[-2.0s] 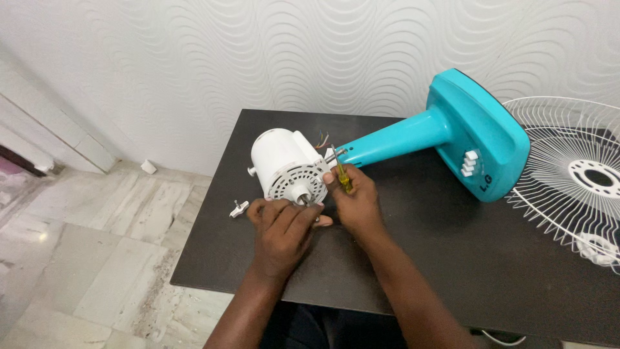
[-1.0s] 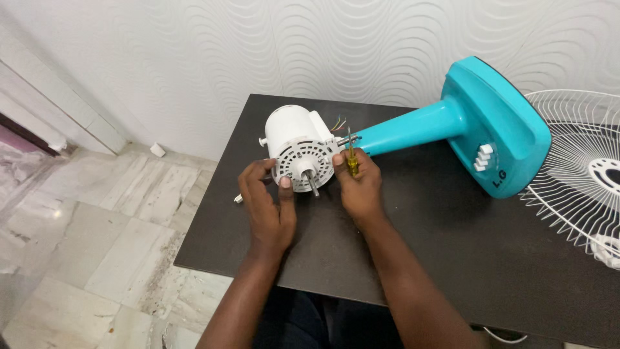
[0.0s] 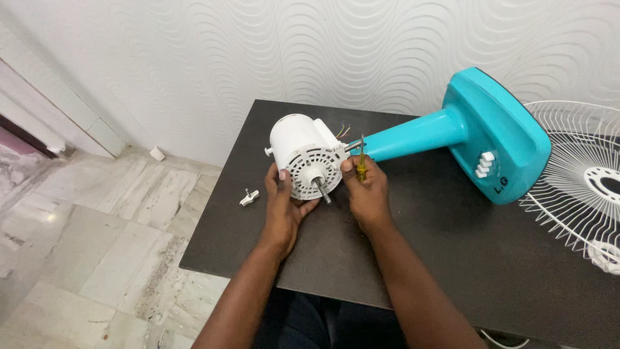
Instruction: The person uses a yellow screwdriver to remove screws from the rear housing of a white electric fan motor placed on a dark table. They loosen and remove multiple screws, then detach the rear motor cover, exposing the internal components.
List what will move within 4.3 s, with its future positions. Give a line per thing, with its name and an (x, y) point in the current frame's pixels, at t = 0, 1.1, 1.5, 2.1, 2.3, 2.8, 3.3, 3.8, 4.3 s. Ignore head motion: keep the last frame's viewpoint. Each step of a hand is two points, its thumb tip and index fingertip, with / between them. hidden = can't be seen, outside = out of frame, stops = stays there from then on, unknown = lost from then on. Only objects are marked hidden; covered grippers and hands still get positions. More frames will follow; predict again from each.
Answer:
white fan motor: (306, 155) (292, 149) stops
yellow screwdriver: (361, 164) (342, 176) (340, 177) (338, 172) (335, 168) (336, 170) stops
left hand: (281, 171)/(282, 162) (265, 153)/(302, 151) (266, 153)/(302, 153) (280, 156)/(292, 157) (282, 156)/(290, 156) (280, 156)/(296, 156) (277, 156)/(298, 156) (275, 155)/(302, 156) (269, 153)/(302, 155)
right hand: (343, 161)/(342, 169) (341, 181)/(345, 177) (339, 180)/(343, 175) (339, 179)/(343, 169) (339, 179)/(342, 166) (343, 172)/(342, 163) (333, 175)/(345, 160) stops

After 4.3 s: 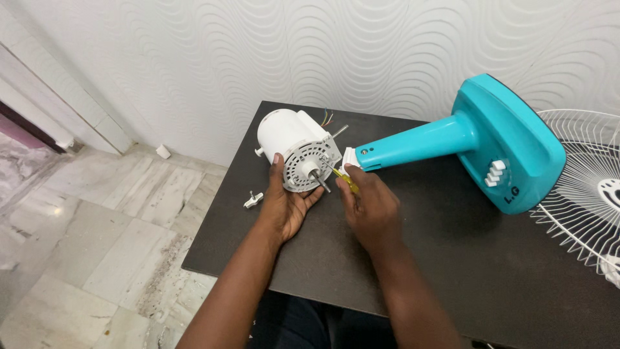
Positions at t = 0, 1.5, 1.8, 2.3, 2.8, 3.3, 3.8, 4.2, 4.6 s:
left hand: (274, 156)/(307, 158) (258, 158)/(299, 153) (260, 159)/(302, 155) (268, 156)/(302, 156) (271, 156)/(304, 157) (283, 157)/(297, 157) (278, 156)/(301, 157) stops

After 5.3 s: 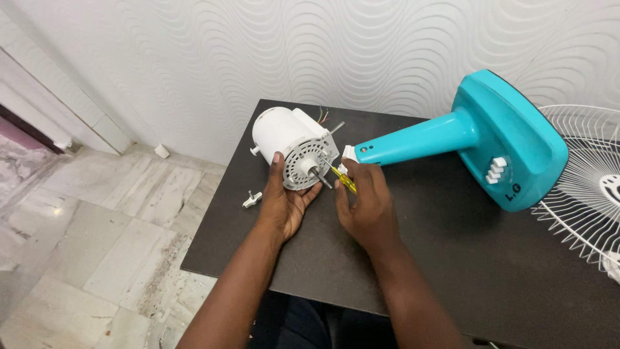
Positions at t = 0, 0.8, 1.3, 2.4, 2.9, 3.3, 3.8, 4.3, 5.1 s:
yellow screwdriver: (342, 177) (350, 172) (343, 175) (339, 176) (337, 175) (342, 179) (341, 173) (341, 190) (340, 187)
left hand: (275, 155)/(301, 157) (285, 159)/(296, 158) (275, 156)/(300, 157) (278, 157)/(300, 158) (275, 156)/(298, 155) (276, 156)/(298, 156) (277, 157)/(298, 157) (286, 162)/(296, 161) (294, 168)/(297, 164)
right hand: (337, 183)/(344, 160) (348, 182)/(348, 165) (344, 182)/(344, 167) (346, 179)/(347, 161) (343, 174)/(347, 157) (337, 184)/(347, 157) (344, 189)/(342, 163) (331, 186)/(333, 168) (333, 184)/(340, 172)

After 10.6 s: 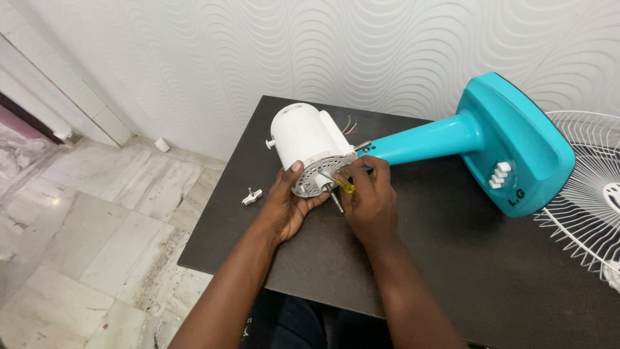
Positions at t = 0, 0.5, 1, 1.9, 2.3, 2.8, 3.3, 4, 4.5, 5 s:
white fan motor: (308, 147) (309, 147) (308, 146) (300, 143) stops
yellow screwdriver: (343, 185) (341, 186) (338, 187) (353, 177) (357, 175) (354, 174) (348, 178) (342, 182) stops
left hand: (296, 164)/(305, 160) (296, 163)/(306, 160) (295, 163)/(306, 161) (293, 159)/(303, 156) (302, 161)/(290, 150) (301, 161)/(285, 167) (301, 164)/(282, 169) (267, 195)/(246, 171) (255, 206)/(250, 197) (313, 212)/(311, 199)
right hand: (337, 180)/(343, 169) (334, 181)/(343, 171) (331, 179)/(341, 171) (339, 177)/(345, 170) (342, 171)/(344, 169) (341, 174)/(342, 171) (335, 177)/(338, 171) (329, 179)/(337, 175) (330, 182)/(336, 178) (327, 183)/(333, 178)

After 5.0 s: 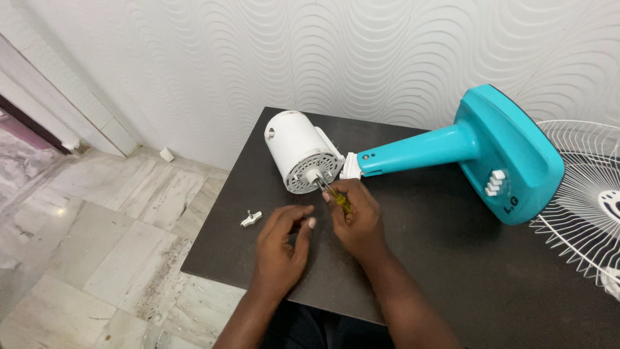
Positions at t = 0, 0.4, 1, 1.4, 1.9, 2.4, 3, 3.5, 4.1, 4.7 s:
yellow screwdriver: (339, 197) (313, 211) (321, 212) (322, 210) (323, 211) (323, 211) (323, 210) (322, 209) (322, 208) (327, 205)
small white plastic part: (251, 219) (251, 219) (251, 219) (251, 219) (251, 219) (251, 219) (251, 219) (251, 219) (251, 216) (236, 219)
left hand: (312, 223)/(310, 210) (305, 211)/(312, 212) (279, 229)/(274, 223) (254, 232)/(249, 224) (246, 235)/(245, 228) (250, 236)/(235, 222) (251, 228)/(243, 231) (255, 233)/(251, 228) (261, 233)/(243, 219) (235, 218)/(228, 218)
right hand: (326, 194)/(331, 190) (316, 215)/(312, 202) (317, 218)/(320, 205) (318, 216)/(320, 206) (319, 215)/(321, 204) (318, 215)/(321, 204) (318, 215)/(321, 205) (317, 213)/(320, 203) (316, 213)/(320, 204) (319, 207)/(323, 198)

